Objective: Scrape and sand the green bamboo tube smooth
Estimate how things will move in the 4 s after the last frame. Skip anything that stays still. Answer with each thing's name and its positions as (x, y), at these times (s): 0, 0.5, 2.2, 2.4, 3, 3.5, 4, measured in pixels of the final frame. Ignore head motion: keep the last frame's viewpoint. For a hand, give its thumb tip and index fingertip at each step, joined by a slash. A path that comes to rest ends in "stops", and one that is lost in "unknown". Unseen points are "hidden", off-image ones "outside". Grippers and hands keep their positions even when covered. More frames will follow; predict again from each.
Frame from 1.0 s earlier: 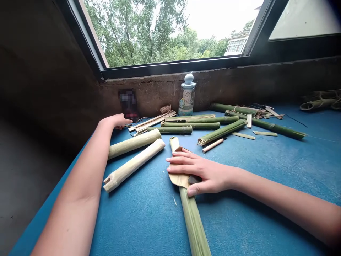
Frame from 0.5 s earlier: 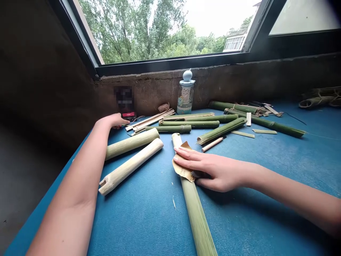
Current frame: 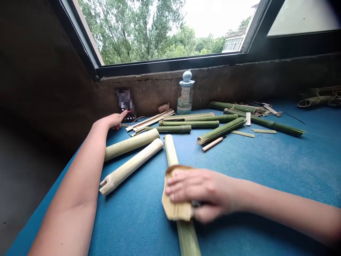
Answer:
pale green bamboo tube: (178, 192) (184, 187) (189, 192) (177, 195) (192, 192) (192, 192) (178, 198)
tan-backed sandpaper sheet: (177, 193) (178, 153) (179, 158) (172, 204) (182, 155) (179, 160) (170, 204)
left hand: (128, 120)/(124, 123) (127, 115)/(124, 117) (128, 115)/(125, 117) (126, 114)/(123, 117) (126, 112)/(122, 115) (127, 112)/(124, 113) (125, 117)/(123, 119)
right hand: (188, 208)/(171, 193) (182, 185)/(167, 178) (184, 185)/(169, 182) (184, 229)/(169, 221) (186, 180)/(174, 180) (185, 185)/(172, 183) (187, 233)/(171, 226)

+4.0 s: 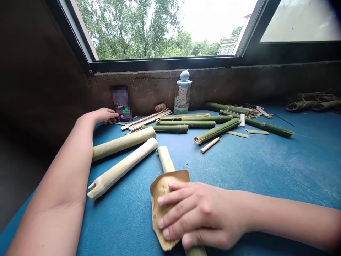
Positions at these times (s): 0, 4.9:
pale green bamboo tube: (176, 199) (195, 187)
tan-backed sandpaper sheet: (168, 206) (187, 143)
left hand: (121, 116)/(119, 118) (205, 186)/(195, 157)
right hand: (186, 236)/(169, 230) (184, 156)/(173, 154)

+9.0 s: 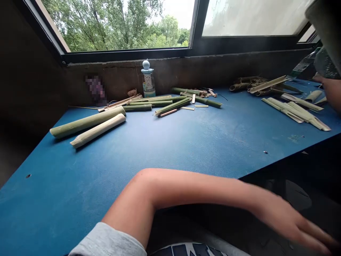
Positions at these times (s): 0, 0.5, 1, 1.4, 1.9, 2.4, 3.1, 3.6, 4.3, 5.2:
pale green bamboo tube: hidden hidden (228, 119) (151, 136) (142, 141) (149, 143) (150, 142) (151, 147) stops
tan-backed sandpaper sheet: hidden hidden (220, 89) (136, 138) (164, 120) (167, 115) (138, 151) (159, 114) (163, 116) (167, 116)
left hand: (320, 246)/(325, 247) (222, 124)/(220, 116) (226, 212)/(221, 211) (132, 146)/(128, 129) (129, 155)/(132, 147) (136, 159)/(133, 155) (137, 177)/(145, 167) (136, 181)/(149, 164) (137, 174)/(148, 160) (132, 170)/(137, 162)

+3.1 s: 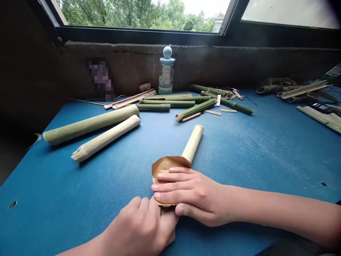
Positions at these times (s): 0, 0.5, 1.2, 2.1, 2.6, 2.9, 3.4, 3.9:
pale green bamboo tube: (184, 164) (182, 169) (182, 168) (184, 167) (176, 166) (180, 161) (181, 161) (161, 161)
tan-backed sandpaper sheet: (169, 178) (193, 123) (195, 124) (201, 125) (180, 142) (195, 120) (201, 118) (221, 111)
left hand: (171, 220)/(178, 200) (163, 217)/(182, 196) (170, 214)/(182, 190) (159, 202)/(167, 192) (160, 203)/(162, 200) (162, 206)/(165, 198) (172, 212)/(169, 195) (125, 175)/(129, 168)
right hand: (180, 188)/(160, 180) (187, 142)/(176, 143) (190, 140)/(181, 137) (192, 136)/(183, 130) (185, 159)/(171, 153) (189, 139)/(178, 133) (204, 120)/(196, 113) (229, 107)/(215, 100)

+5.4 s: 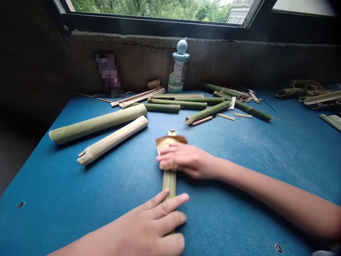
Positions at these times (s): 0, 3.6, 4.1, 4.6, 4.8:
pale green bamboo tube: (169, 182) (168, 167) (166, 175) (165, 170) (168, 168)
tan-backed sandpaper sheet: (170, 149) (179, 123) (166, 152) (162, 157) (182, 116)
right hand: (173, 168)/(160, 167) (177, 141)/(166, 141) (171, 166)/(162, 167) (168, 172)/(159, 171) (179, 132)/(168, 135)

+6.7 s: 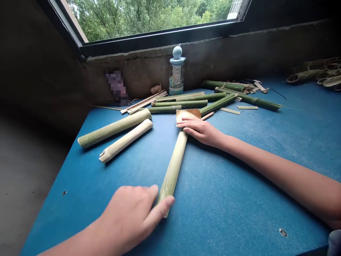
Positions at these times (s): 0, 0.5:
pale green bamboo tube: (175, 161) (200, 150)
tan-backed sandpaper sheet: (188, 119) (214, 95)
left hand: (167, 194)/(150, 207) (195, 160)/(188, 153)
right hand: (184, 128)/(176, 125) (219, 84)/(220, 103)

